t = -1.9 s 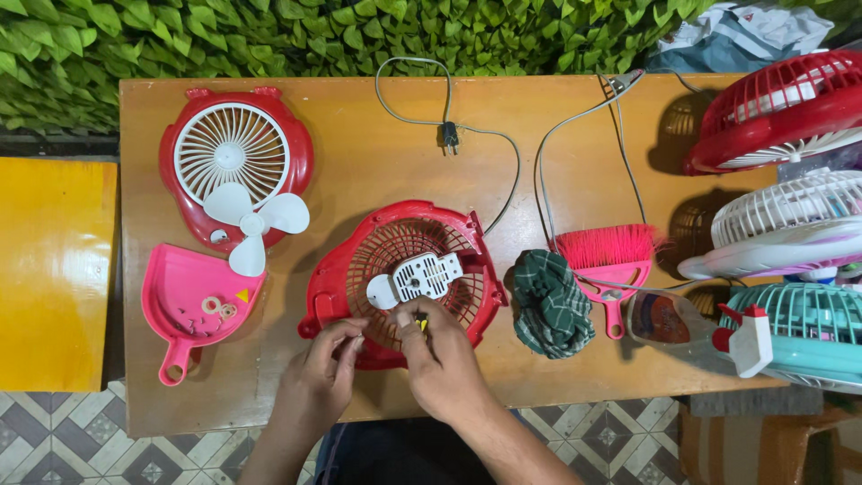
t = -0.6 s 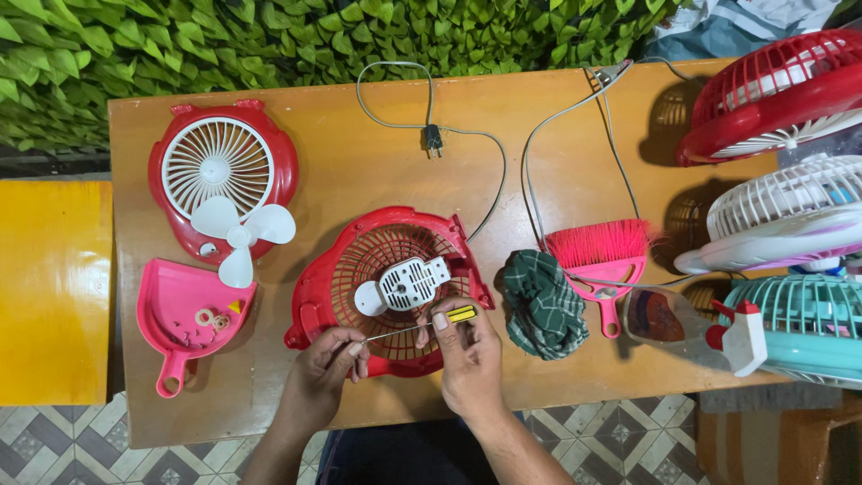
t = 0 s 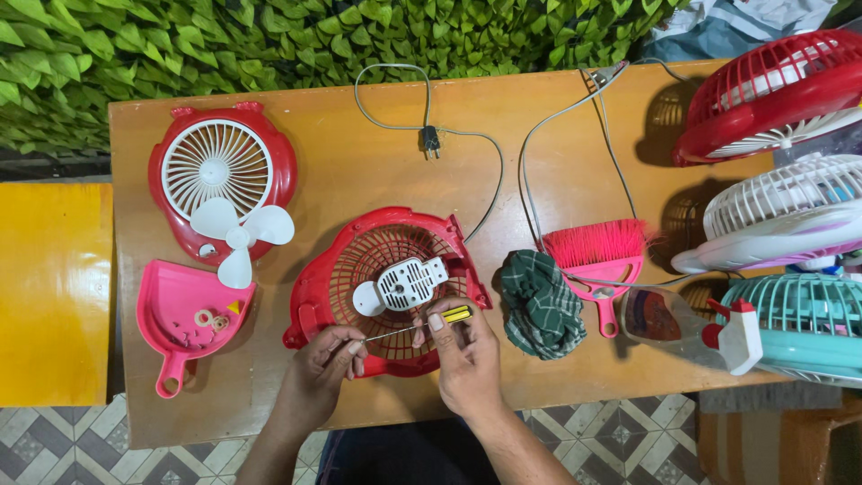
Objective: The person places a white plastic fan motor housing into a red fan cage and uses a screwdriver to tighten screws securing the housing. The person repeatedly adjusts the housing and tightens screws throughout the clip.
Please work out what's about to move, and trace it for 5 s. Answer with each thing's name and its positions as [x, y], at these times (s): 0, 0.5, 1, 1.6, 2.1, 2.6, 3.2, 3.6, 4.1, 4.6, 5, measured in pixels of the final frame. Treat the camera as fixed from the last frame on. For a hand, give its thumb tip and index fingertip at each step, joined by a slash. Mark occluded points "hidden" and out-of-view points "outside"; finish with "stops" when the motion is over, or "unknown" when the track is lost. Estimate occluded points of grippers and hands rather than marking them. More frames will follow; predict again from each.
yellow and black screwdriver: [431, 322] [421, 322] [425, 307] [427, 306] [423, 306] [427, 297] [427, 298] [356, 325] [361, 323] [349, 318] hidden
left hand: [355, 346]/[362, 341] [355, 348]/[364, 340] [355, 334]/[361, 325] [355, 330]/[361, 323] [355, 327]/[362, 321] [359, 322]/[362, 307] [348, 312]/[346, 304] [341, 327]/[346, 322] [279, 326]/[282, 309] [312, 344]/[323, 344] [315, 344]/[327, 345]
right hand: [434, 322]/[433, 312] [423, 322]/[421, 315] [430, 301]/[423, 300] [434, 299]/[429, 298] [430, 303]/[425, 299] [431, 295]/[421, 291] [410, 305]/[405, 303] [360, 335]/[352, 318] [363, 334]/[360, 316] [366, 320]/[370, 310] [359, 319]/[364, 310]

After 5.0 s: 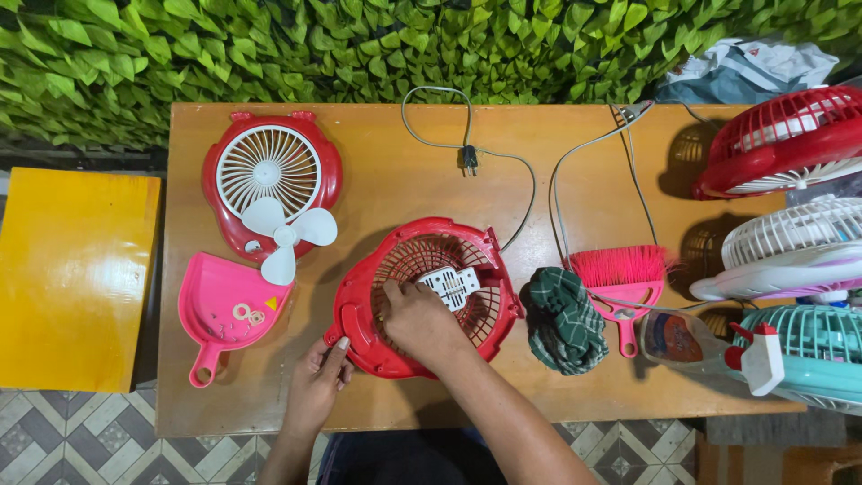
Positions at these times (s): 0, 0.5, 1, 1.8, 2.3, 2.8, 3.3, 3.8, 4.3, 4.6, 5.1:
yellow and black screwdriver: hidden hidden hidden hidden [389, 285] [452, 337] [430, 330] [421, 334] hidden hidden hidden
right hand: [394, 319]/[399, 311] [395, 319]/[397, 310] [394, 318]/[396, 311] [396, 319]/[395, 310] [393, 298]/[401, 286] [444, 335]/[446, 326] [426, 338]/[430, 324] [419, 344]/[424, 328] [389, 333]/[399, 327] [396, 335]/[398, 325] [392, 321]/[403, 319]

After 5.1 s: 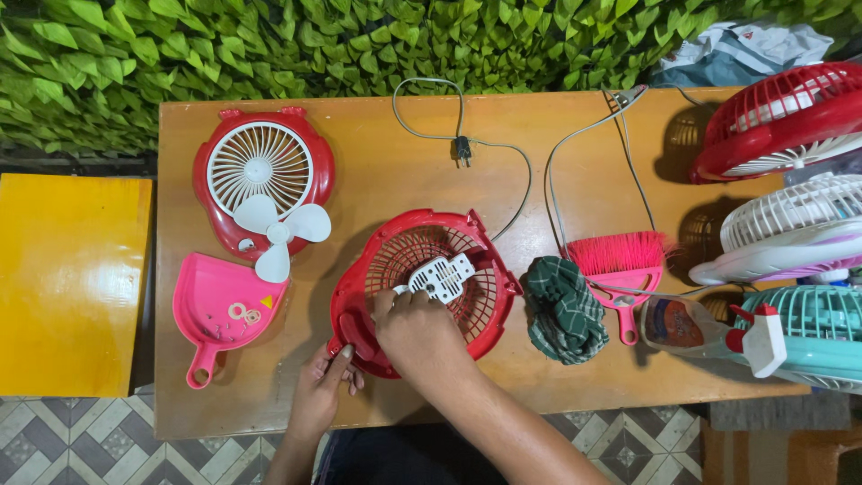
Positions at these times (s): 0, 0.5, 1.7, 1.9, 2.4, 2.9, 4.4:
right hand: [389, 318]/[400, 315] [393, 325]/[395, 313] [397, 340]/[398, 323] [400, 339]/[401, 323] [390, 330]/[392, 310] [382, 324]/[391, 313] [396, 335]/[404, 318]

